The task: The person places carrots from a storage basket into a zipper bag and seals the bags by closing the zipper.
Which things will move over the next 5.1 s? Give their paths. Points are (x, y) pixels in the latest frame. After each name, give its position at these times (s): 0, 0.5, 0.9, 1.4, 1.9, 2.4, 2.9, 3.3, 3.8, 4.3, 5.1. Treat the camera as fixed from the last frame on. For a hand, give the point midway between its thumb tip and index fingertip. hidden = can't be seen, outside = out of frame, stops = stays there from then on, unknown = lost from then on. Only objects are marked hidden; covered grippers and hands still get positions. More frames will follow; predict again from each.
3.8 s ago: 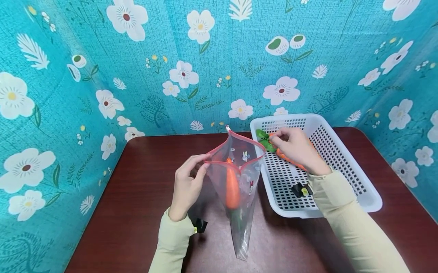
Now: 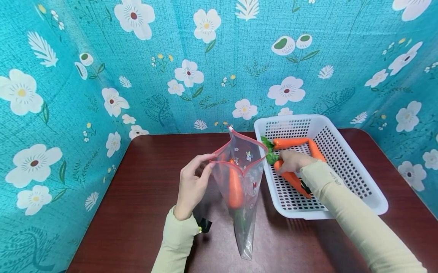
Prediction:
thick orange carrot with green leaves: (291, 177) (291, 178) (292, 178) (293, 175) (294, 166) (293, 162) (292, 158) (291, 157) (289, 154) (288, 149) (284, 138)
right hand: (283, 168) (283, 169) (286, 168) (286, 162) (288, 153) (288, 148) (288, 144) (287, 141) (286, 138) (288, 131) (288, 117)

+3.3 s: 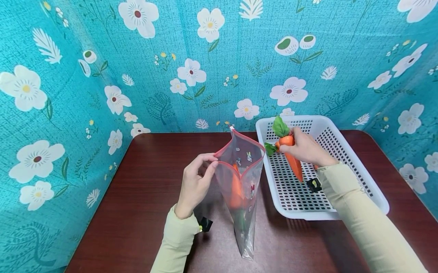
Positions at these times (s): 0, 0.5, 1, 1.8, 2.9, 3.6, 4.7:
thick orange carrot with green leaves: (292, 157) (291, 154) (290, 149) (286, 138) (277, 124) (261, 132) (250, 150)
right hand: (289, 141) (287, 139) (290, 131) (291, 117) (284, 102) (271, 111) (253, 131)

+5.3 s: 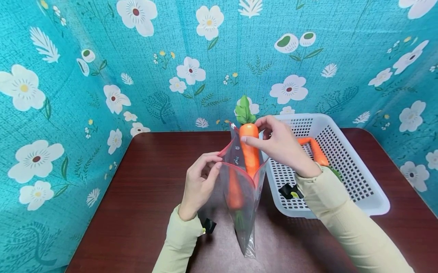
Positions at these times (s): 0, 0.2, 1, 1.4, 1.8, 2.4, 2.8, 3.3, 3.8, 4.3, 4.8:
clear zipper bag with red rim: (243, 182) (242, 182) (242, 183) (242, 182) (239, 181) (242, 167) (238, 170) (235, 174) (236, 177) (239, 177) (241, 175)
thick orange carrot with green leaves: (250, 152) (250, 152) (240, 170) stops
left hand: (225, 163) (225, 163) (225, 163) (225, 163) (223, 162) (218, 161) (215, 161) (214, 161) (217, 163) stops
right hand: (253, 133) (253, 134) (258, 136) (261, 139) (266, 143) (271, 134) (268, 140) (265, 144) (266, 155) (269, 163) (275, 162)

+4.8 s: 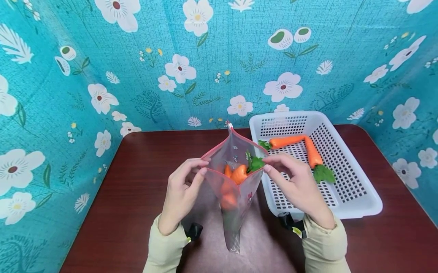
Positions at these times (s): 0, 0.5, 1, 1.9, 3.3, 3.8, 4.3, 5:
right hand: (268, 166) (301, 159) (329, 158) (293, 119) (280, 140) (278, 142) (276, 145) (276, 149)

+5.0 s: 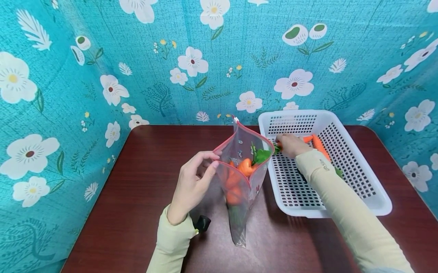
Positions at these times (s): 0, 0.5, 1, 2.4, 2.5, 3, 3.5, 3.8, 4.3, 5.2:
orange carrot with broad green leaves: (292, 142) (293, 142) (293, 142) (292, 141) (292, 141) (291, 143) (289, 140) (288, 137) (288, 135) (289, 125)
right hand: (285, 147) (285, 146) (284, 142) (283, 135) (284, 134) (283, 130) (285, 127) (286, 122) (289, 118) (297, 102)

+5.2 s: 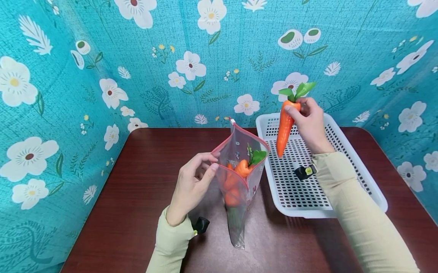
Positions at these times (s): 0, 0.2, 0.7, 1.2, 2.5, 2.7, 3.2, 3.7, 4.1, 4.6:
orange carrot with broad green leaves: (285, 127) (287, 123) (290, 116) (289, 111) (262, 131) (258, 136) (251, 147) (251, 149) (232, 188) (232, 188)
right hand: (293, 105) (296, 101) (306, 91) (309, 86) (275, 104) (268, 110) (259, 122) (255, 128) (258, 128) (268, 124)

